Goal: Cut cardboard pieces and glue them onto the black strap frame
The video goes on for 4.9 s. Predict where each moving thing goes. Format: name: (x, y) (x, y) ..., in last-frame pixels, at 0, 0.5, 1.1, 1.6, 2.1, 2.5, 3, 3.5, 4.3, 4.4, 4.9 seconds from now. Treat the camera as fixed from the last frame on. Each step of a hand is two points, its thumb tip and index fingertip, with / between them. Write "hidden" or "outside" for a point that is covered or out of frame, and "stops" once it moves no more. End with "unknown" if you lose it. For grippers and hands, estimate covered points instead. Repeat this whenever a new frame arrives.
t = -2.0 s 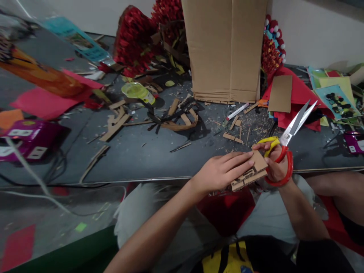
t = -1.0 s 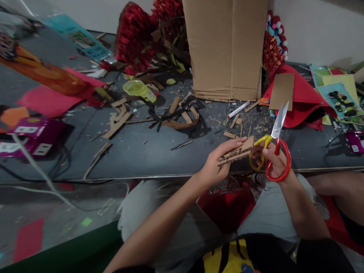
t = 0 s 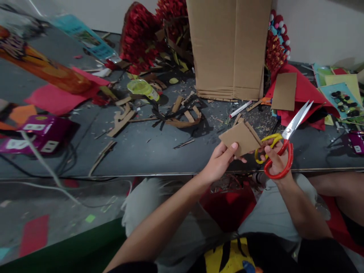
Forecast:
red and yellow handled scissors: (285, 137) (287, 141) (295, 134) (283, 136) (278, 135) (282, 135) (282, 137) (274, 138) (283, 152) (281, 157) (273, 161)
small cardboard square: (248, 135) (246, 142) (264, 127) (251, 135) (248, 138) (251, 142) (249, 142) (250, 139) (246, 143) (244, 147) (239, 150)
small cardboard square: (239, 140) (241, 144) (237, 134) (237, 132) (237, 137) (250, 136) (247, 132) (242, 139) (244, 140) (243, 143) (239, 146)
left hand: (238, 143)/(243, 136) (242, 147)/(242, 142) (237, 140)/(233, 134) (237, 140)/(242, 135) (241, 143)/(246, 136) (238, 153)/(246, 143) (237, 150)/(243, 144) (239, 152)/(248, 144) (248, 165)/(247, 148) (249, 165)/(250, 149) (244, 151)/(244, 149)
right hand: (265, 146)/(270, 145) (257, 149)/(268, 146) (270, 139)/(279, 139) (258, 145)/(268, 143) (254, 148)/(264, 145) (256, 149)/(266, 144) (255, 151)/(264, 146) (257, 148)/(261, 146) (253, 154)/(260, 156) (248, 159)/(254, 166) (241, 165)/(249, 168)

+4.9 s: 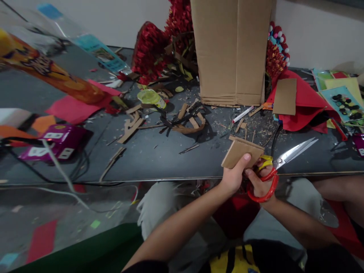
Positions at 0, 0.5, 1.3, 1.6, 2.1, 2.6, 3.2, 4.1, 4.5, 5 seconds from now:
red and yellow handled scissors: (276, 165) (268, 154) (262, 163) (263, 163) (265, 162) (267, 164) (264, 165) (266, 165) (275, 152) (285, 147)
small cardboard square: (242, 154) (222, 143) (223, 147) (224, 149) (225, 151) (225, 153) (228, 157) (236, 163) (233, 151) (248, 152)
small cardboard square: (242, 150) (223, 140) (223, 143) (224, 145) (224, 146) (225, 149) (227, 152) (235, 158) (232, 146) (247, 148)
left hand: (247, 155)/(247, 153) (227, 141)/(224, 129) (230, 150)/(229, 144) (231, 153)/(231, 149) (235, 156)/(233, 153) (238, 159)/(236, 161) (242, 162)/(239, 156) (248, 168)/(246, 162) (241, 154)/(240, 146) (259, 159)/(254, 148)
right hand: (244, 169)/(253, 172) (266, 173)/(259, 160) (260, 176)/(262, 170) unknown

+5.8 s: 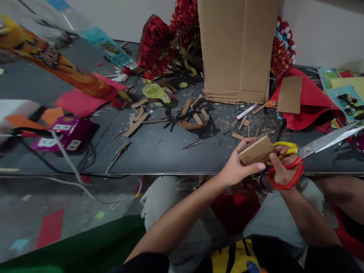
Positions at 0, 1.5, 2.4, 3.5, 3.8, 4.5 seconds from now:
red and yellow handled scissors: (301, 153) (269, 142) (271, 149) (283, 160) (289, 161) (292, 158)
small cardboard square: (257, 152) (205, 141) (243, 159) (248, 161) (250, 166) (253, 165)
left hand: (266, 167)/(259, 143) (210, 133)/(212, 127) (237, 155)/(251, 147) (251, 158)/(257, 155) (244, 180)/(264, 167) (258, 175)/(245, 181)
right hand: (271, 153)/(271, 163) (262, 151)/(270, 147) (257, 167)/(258, 164) (258, 174)/(264, 168) (263, 175)/(267, 170) (265, 173)/(273, 167)

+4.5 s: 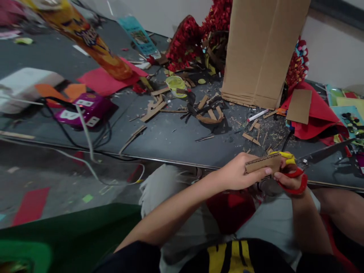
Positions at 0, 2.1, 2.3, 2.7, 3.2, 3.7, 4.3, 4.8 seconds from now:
red and yellow handled scissors: (300, 163) (272, 169) (271, 169) (272, 170) (281, 149) (273, 143) stops
small cardboard square: (264, 165) (243, 160) (242, 159) (250, 165) (243, 151) (242, 151) (258, 158) (258, 154)
left hand: (270, 173)/(257, 178) (252, 165)/(248, 168) (252, 166)/(247, 168) (259, 170)/(253, 173) (247, 154)/(243, 155) (251, 152)/(254, 147) (251, 158)/(262, 149) (257, 173)/(263, 140)
right hand: (274, 174)/(280, 169) (271, 176)/(275, 174) (271, 174)/(275, 175) (270, 176)/(276, 175) (274, 155)/(277, 155) (275, 152)/(280, 143) (274, 156)/(269, 161) (260, 162)/(263, 167)

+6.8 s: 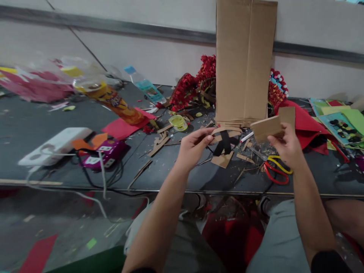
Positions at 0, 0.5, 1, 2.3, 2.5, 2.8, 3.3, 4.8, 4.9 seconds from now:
small cardboard square: (267, 129) (262, 140) (261, 141) (293, 135) (298, 135) (297, 153) (266, 166) (290, 171) (288, 173)
black strap and cardboard strip frame: (224, 141) (237, 158) (236, 162) (247, 167) (246, 168) (246, 166) (237, 155) (241, 163) (241, 164)
left hand: (213, 135)/(214, 130) (228, 146)/(232, 143) (230, 148)/(231, 145) (229, 158)/(231, 154) (229, 158)/(231, 156) (230, 156)/(233, 152) (225, 151)/(223, 151) (222, 155)/(221, 151) (222, 157)/(221, 151)
right hand: (265, 139)/(267, 129) (265, 147)/(267, 127) (267, 148)/(270, 127) (301, 135)/(301, 132) (307, 138)/(306, 136) (309, 143)/(304, 146) (255, 169)/(249, 163) (270, 167)/(268, 162) (267, 169)/(264, 165)

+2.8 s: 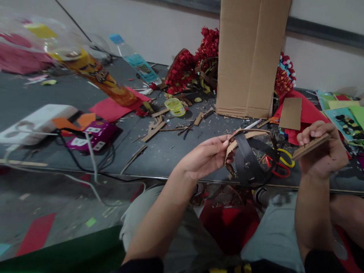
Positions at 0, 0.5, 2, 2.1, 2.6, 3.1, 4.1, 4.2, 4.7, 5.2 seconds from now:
small cardboard square: (311, 147) (278, 159) (305, 166) (304, 168) (314, 165) (294, 169) (289, 166) (288, 160) (264, 179) (269, 169)
black strap and cardboard strip frame: (251, 158) (242, 145) (249, 153) (249, 155) (247, 154) (250, 158) (249, 158) (246, 149) (248, 143) (245, 144)
left hand: (234, 146)/(236, 141) (229, 140)/(226, 140) (226, 144)/(224, 139) (227, 146)/(224, 140) (227, 147)/(225, 141) (230, 150)/(225, 146) (231, 148)/(224, 145) (232, 146)/(225, 146) (245, 157)/(247, 158) (247, 149)/(248, 154)
right hand: (324, 137)/(318, 140) (260, 162)/(256, 154) (278, 160)/(276, 155) (275, 162)/(272, 158) (287, 158)/(286, 163) (263, 171)/(265, 163) (294, 152)/(287, 156) (298, 140)/(286, 148) (243, 155)/(250, 148) (259, 148)/(258, 141)

